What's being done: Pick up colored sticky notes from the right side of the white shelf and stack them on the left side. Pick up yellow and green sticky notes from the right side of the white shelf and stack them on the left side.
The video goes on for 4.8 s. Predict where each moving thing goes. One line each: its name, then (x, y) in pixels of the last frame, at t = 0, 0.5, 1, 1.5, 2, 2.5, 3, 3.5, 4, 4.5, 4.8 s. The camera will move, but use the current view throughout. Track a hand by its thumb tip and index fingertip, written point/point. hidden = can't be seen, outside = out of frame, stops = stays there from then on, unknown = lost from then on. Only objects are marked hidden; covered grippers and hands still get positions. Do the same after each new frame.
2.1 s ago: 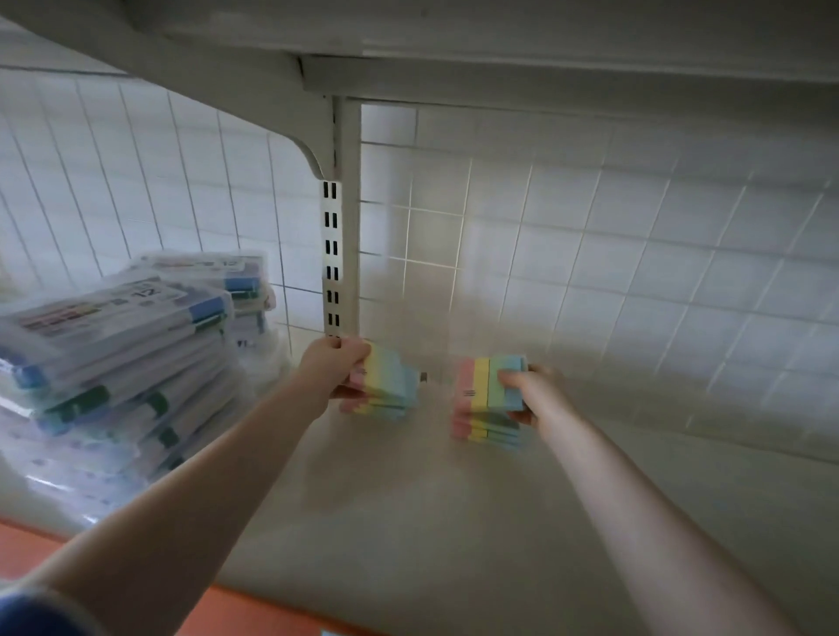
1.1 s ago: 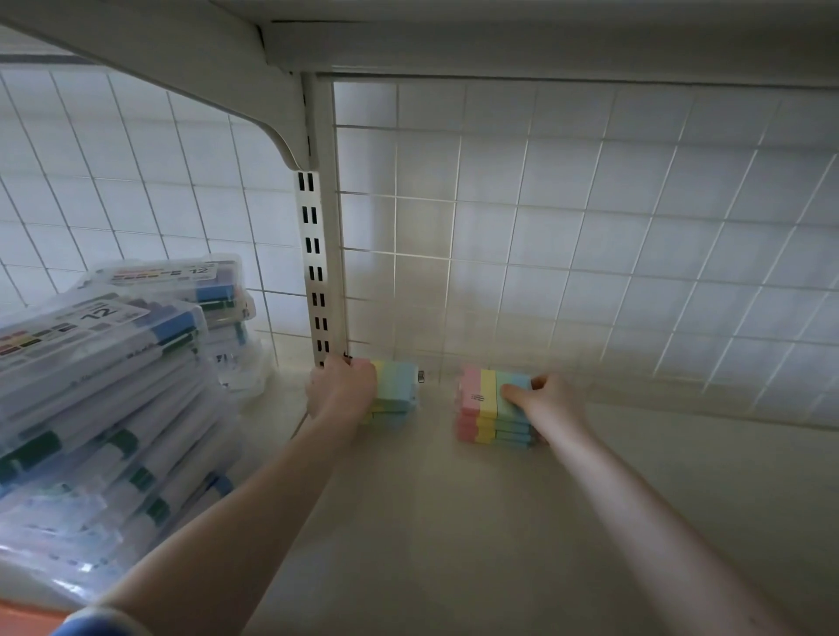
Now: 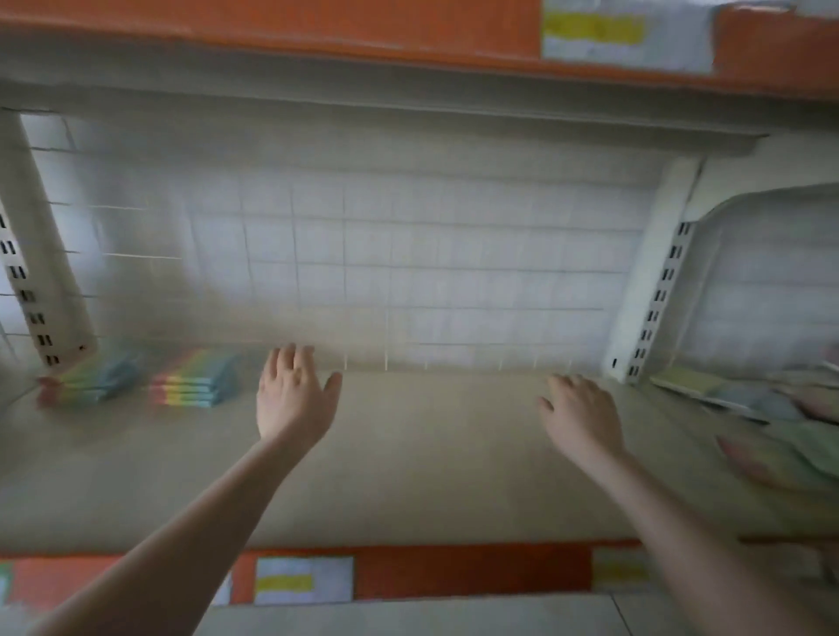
yellow sticky note pad: (688, 382) (688, 382) (688, 382) (688, 382) (690, 382) (690, 383) (678, 387) (691, 388) (606, 400) (395, 423) (340, 430)
green sticky note pad: (815, 443) (815, 443) (815, 443) (832, 458) (835, 457) outside outside outside (759, 395) (545, 397) (479, 391)
left hand: (334, 368)/(305, 344) (521, 373)/(491, 347) (681, 384)/(643, 361) (716, 388)/(680, 368) (715, 400)/(691, 388) (699, 379)/(682, 386) (705, 392)/(662, 386) (702, 374)/(698, 369) (605, 364)/(600, 377) (395, 402)/(393, 399) (333, 412)/(332, 397)
right hand: (540, 390)/(549, 380) (747, 426)/(753, 424) outside outside outside/(838, 428) outside outside outside (777, 382)/(769, 379) (550, 384)/(555, 386) (483, 377)/(485, 374)

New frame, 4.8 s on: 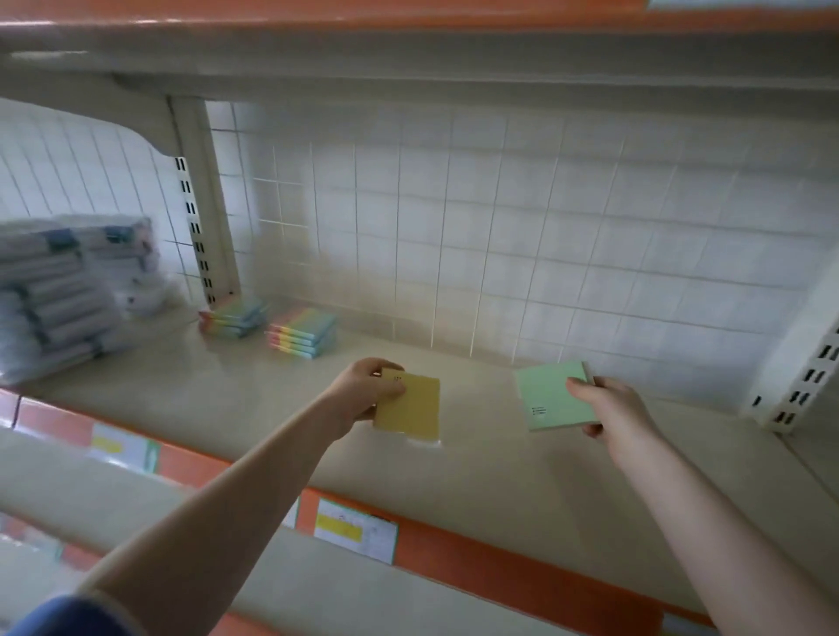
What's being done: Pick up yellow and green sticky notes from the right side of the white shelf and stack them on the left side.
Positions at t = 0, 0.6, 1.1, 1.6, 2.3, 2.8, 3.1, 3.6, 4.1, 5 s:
yellow sticky note pad: (408, 404) (368, 377) (378, 374) (382, 369) (387, 361) stops
green sticky note pad: (557, 396) (497, 362) (477, 381) stops
left hand: (403, 386)/(404, 372) (359, 359)/(350, 365) (371, 354)/(348, 350) (382, 377)/(370, 349) (392, 367)/(382, 335) (399, 375)/(371, 341) (413, 395)/(386, 360) (486, 449)/(461, 407) (792, 516)/(716, 458) outside
right hand: (564, 383)/(567, 380) (512, 360)/(516, 357) (493, 385)/(498, 390) (483, 386)/(502, 370) (485, 381)/(500, 365) (548, 384)/(558, 375) (573, 404)/(582, 390) (716, 501)/(734, 489) outside outside

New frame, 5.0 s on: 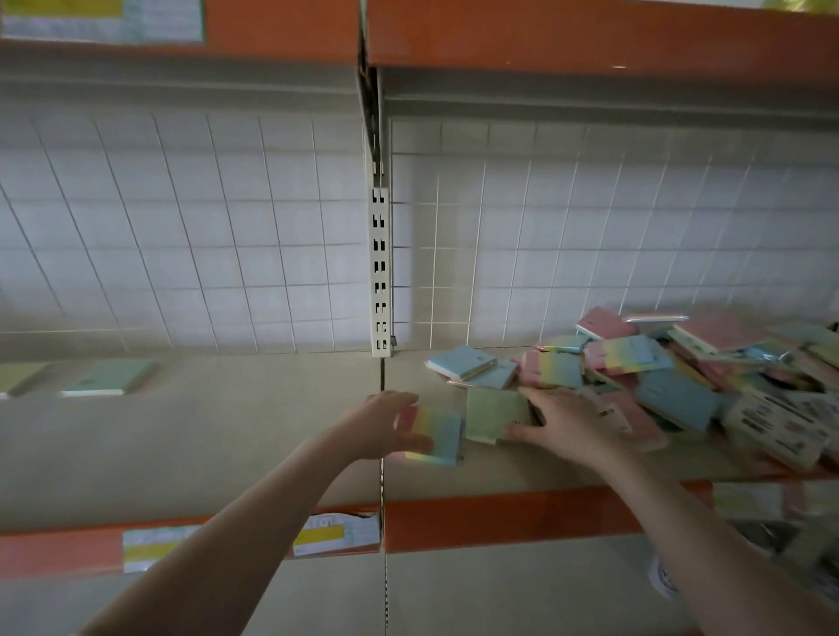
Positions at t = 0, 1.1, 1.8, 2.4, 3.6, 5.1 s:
rainbow striped sticky note pad: (429, 434) (392, 429) (325, 420) outside outside outside
green sticky note pad: (497, 416) (509, 420) (474, 404) (175, 391) (110, 372) (96, 374)
left hand: (433, 440)/(415, 393) (388, 429)/(380, 407) (311, 391)/(315, 400) outside outside outside
right hand: (495, 427)/(508, 387) (503, 415)/(502, 391) (485, 389)/(488, 384) (197, 384)/(202, 380) (130, 374)/(144, 368) (67, 341)/(76, 343)

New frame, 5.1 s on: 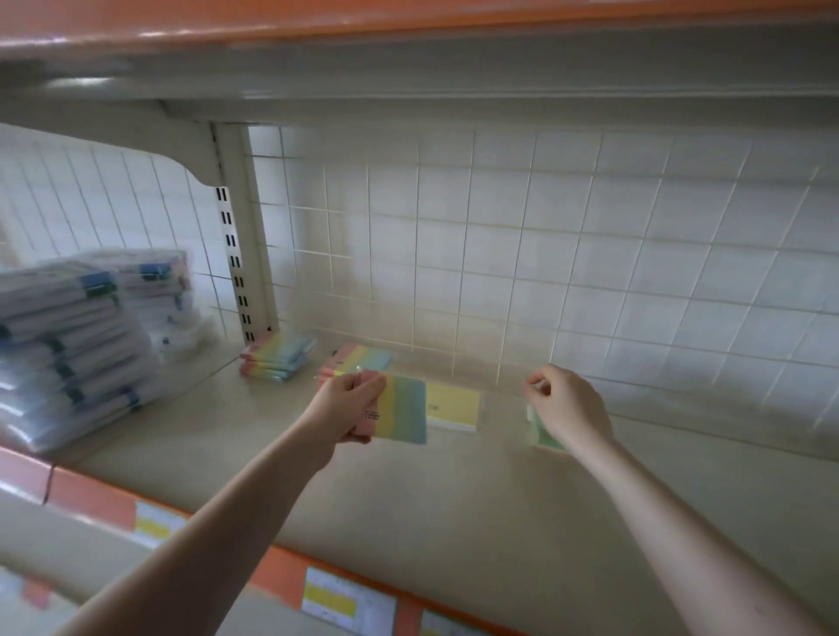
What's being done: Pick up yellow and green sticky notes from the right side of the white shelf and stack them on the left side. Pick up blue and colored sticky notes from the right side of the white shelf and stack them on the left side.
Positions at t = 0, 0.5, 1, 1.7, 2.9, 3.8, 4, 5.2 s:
rainbow striped sticky note pad: (391, 408) (249, 336) (260, 333) (277, 339) stops
left hand: (384, 374)/(384, 385) (249, 307)/(253, 313) (269, 309)/(265, 319) (278, 325)/(272, 340) (454, 382)/(437, 358) outside outside outside
right hand: (531, 382)/(530, 383) (433, 358)/(435, 358) (406, 355)/(414, 355) (433, 360)/(438, 358) (696, 457)/(708, 443) outside outside outside

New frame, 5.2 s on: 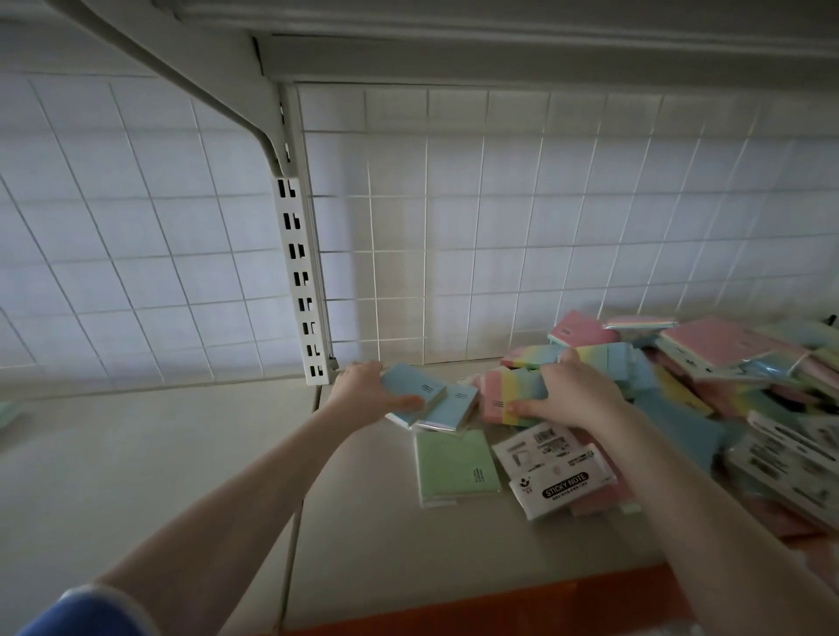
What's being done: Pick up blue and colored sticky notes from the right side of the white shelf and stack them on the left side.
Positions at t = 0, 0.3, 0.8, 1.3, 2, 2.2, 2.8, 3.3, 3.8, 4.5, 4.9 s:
blue sticky note pad: (410, 392) (401, 393) (374, 394) (234, 426) outside outside outside outside outside outside outside
rainbow striped sticky note pad: (514, 396) (510, 397) (513, 389) (395, 395) (7, 431) outside outside outside outside outside outside
left hand: (419, 399)/(386, 386) (406, 404)/(389, 368) (363, 394)/(355, 373) (224, 385)/(224, 384) outside outside outside outside outside outside outside
right hand: (505, 406)/(547, 396) (498, 415)/(513, 356) (516, 382)/(526, 375) (403, 377)/(411, 378) (60, 402)/(56, 414) (19, 392)/(27, 403) outside outside outside outside (186, 371)/(198, 372)

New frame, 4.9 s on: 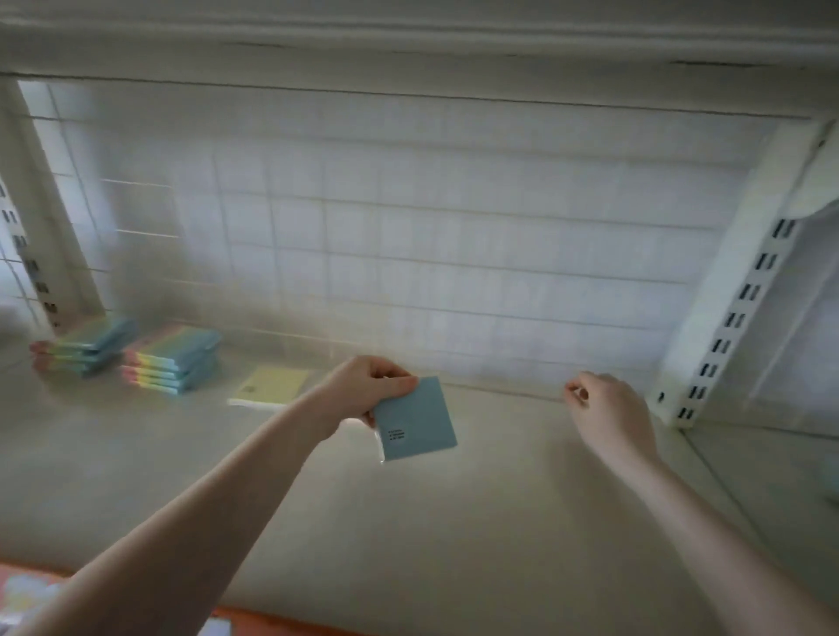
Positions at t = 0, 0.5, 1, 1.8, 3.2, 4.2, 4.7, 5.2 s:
blue sticky note pad: (414, 420) (505, 420) (508, 416) stops
left hand: (411, 382)/(411, 388) (507, 391)/(503, 396) (518, 423)/(502, 388) (533, 424)/(523, 382) outside/(822, 452) outside/(825, 481) outside/(831, 477) outside
right hand: (570, 388)/(572, 390) (646, 407)/(646, 407) (644, 410)/(644, 413) (745, 444)/(747, 444) outside outside outside outside

